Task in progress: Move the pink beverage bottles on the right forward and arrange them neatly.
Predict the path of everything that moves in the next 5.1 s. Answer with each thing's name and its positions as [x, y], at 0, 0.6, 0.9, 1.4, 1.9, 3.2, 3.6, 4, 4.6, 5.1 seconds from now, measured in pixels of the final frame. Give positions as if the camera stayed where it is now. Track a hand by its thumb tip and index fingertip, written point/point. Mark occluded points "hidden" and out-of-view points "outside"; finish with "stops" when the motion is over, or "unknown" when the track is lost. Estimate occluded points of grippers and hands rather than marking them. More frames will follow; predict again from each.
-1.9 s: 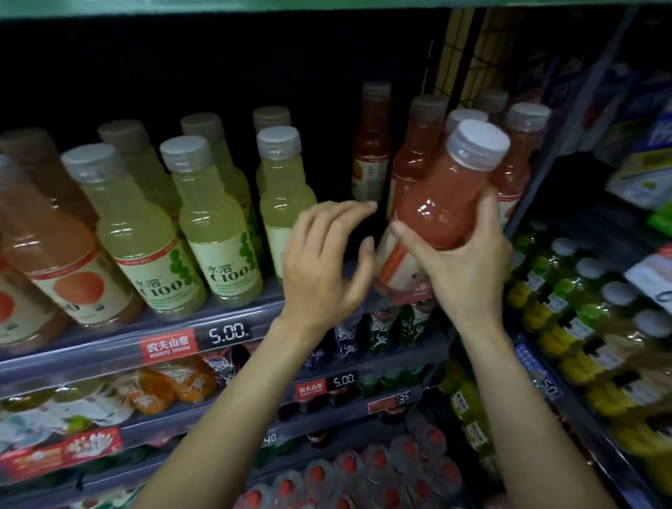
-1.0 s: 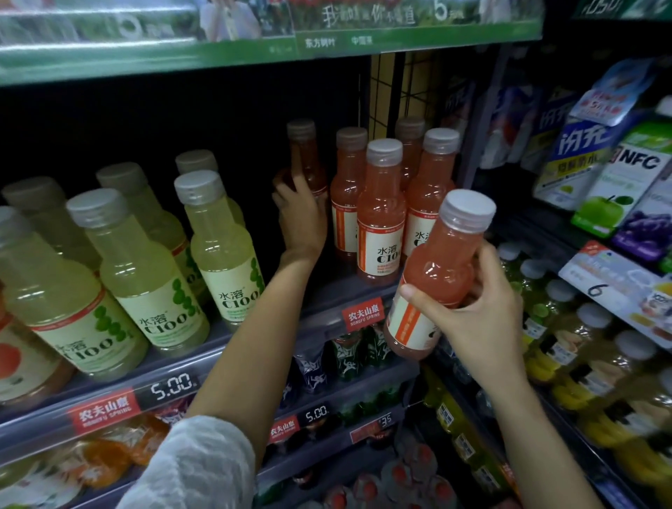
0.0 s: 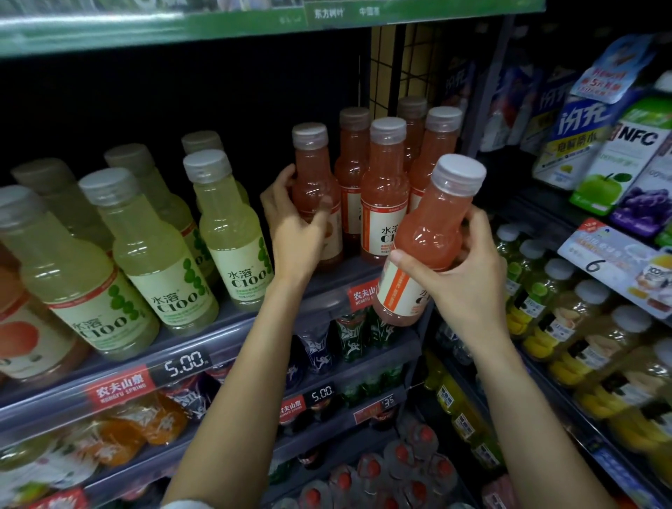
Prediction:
pink C100 bottle: [428, 241] [431, 241] [425, 213] [351, 195] [329, 206] [314, 212] [314, 213] [316, 206] [339, 201] [353, 200]
pink C100 bottle: [316, 195] [307, 186] [305, 182] [293, 181] [293, 181] [293, 181] [293, 181] [296, 177] [310, 173] [327, 171]
pink C100 bottle: [384, 191] [384, 191] [384, 191] [384, 191] [384, 191] [384, 191] [384, 191] [384, 191] [390, 190] [398, 189]
pink C100 bottle: [432, 163] [432, 163] [432, 163] [432, 163] [432, 163] [432, 163] [432, 163] [440, 180] stops
pink C100 bottle: [352, 173] [352, 173] [352, 173] [352, 173] [352, 173] [352, 173] [352, 173] [352, 173] [360, 164] [374, 159]
left hand: [328, 195]/[293, 166] [329, 180]/[284, 155] [326, 179]/[280, 151] [286, 170]/[266, 154] [270, 188]/[265, 172] [313, 239]/[271, 207] [350, 235]/[272, 195] [345, 214]/[300, 183] [375, 209]/[334, 173] [387, 206]/[344, 164]
right hand: [391, 254]/[439, 209] [393, 251]/[440, 204] [385, 228]/[445, 167] [318, 200]/[369, 150] [315, 209]/[346, 160] [393, 230]/[380, 223] [419, 250]/[448, 209] [418, 210]/[465, 169] [429, 196]/[467, 164] [444, 193]/[466, 164]

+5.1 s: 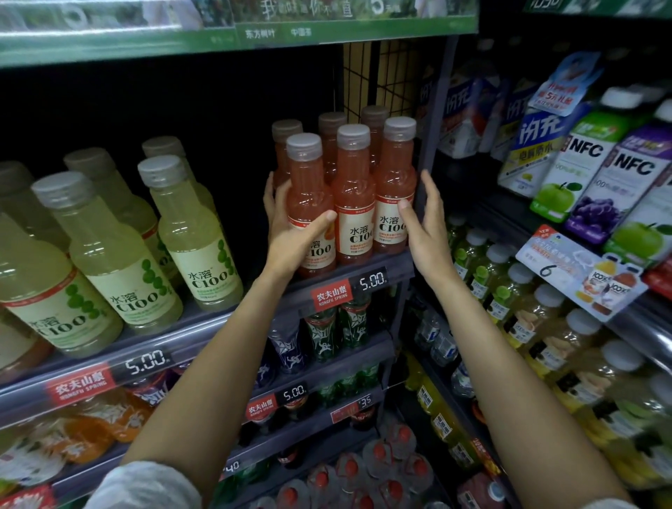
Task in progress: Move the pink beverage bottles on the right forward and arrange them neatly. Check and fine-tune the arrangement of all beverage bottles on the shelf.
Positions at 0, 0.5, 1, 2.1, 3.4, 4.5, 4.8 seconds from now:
pink C100 bottle: [331, 166] [320, 137] [320, 137] [320, 137] [320, 137] hidden hidden
green C100 bottle: [193, 235] [193, 235] [193, 235] [189, 235] [198, 232] [141, 245] [141, 245]
green C100 bottle: [116, 256] [116, 256] [116, 256] [116, 256] [150, 245] [106, 264] [106, 264]
green C100 bottle: [42, 285] [42, 285] [42, 285] [40, 271] [106, 258] stops
green C100 bottle: [168, 157] [168, 157] [168, 157] [155, 209] [155, 193] [40, 167] [40, 167]
green C100 bottle: [126, 208] [126, 208] [126, 208] [95, 199] [114, 201] [44, 178] [44, 178]
green C100 bottle: [32, 215] [32, 215] [32, 215] [7, 208] [67, 213] outside outside
left hand: [341, 211]/[301, 170] [289, 262]/[268, 230] [6, 303]/outside [59, 231]/[31, 222] [74, 220]/[50, 207] outside outside
right hand: [401, 199]/[425, 172] [359, 265]/[363, 228] [152, 309]/[156, 255] [171, 261]/[188, 211] [180, 261]/[184, 214] outside outside

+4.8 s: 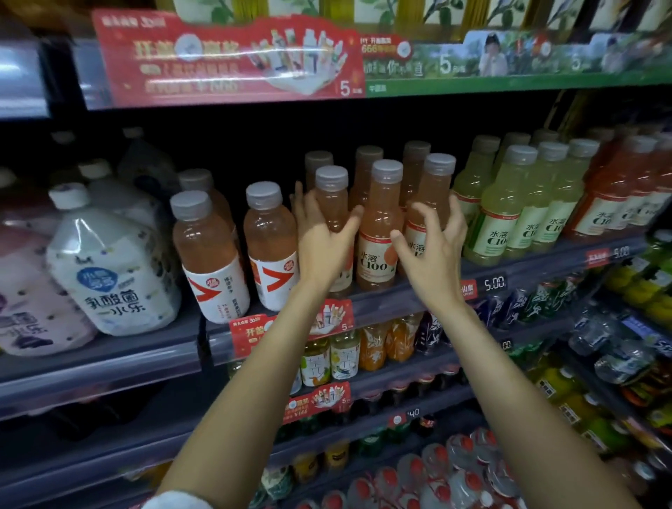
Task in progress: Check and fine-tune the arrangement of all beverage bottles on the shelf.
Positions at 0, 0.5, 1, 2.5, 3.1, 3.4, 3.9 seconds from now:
orange C100 bottle: [379, 226] [382, 224] [390, 223] [403, 220] stops
orange C100 bottle: [333, 228] [341, 225] [349, 225] [360, 227] stops
orange C100 bottle: [411, 178] [411, 174] [414, 168] [418, 153] stops
orange C100 bottle: [363, 184] [367, 181] [373, 180] [381, 164] stops
orange C100 bottle: [315, 189] [317, 189] [327, 189] [337, 201] stops
vitamin water bottle with white and red label: [210, 259] [210, 259] [210, 259] [210, 259] [219, 253] stops
left hand: [356, 204]/[308, 180] [357, 204]/[333, 184] [372, 204]/[349, 192] [320, 262]/[311, 231] [233, 240]/[181, 208] [241, 246]/[200, 208] [241, 245]/[194, 207]
right hand: [393, 229]/[408, 204] [379, 212]/[404, 201] [387, 208]/[404, 200] [381, 249]/[388, 228] [256, 256]/[295, 212] [261, 254]/[297, 210] [262, 256]/[299, 210]

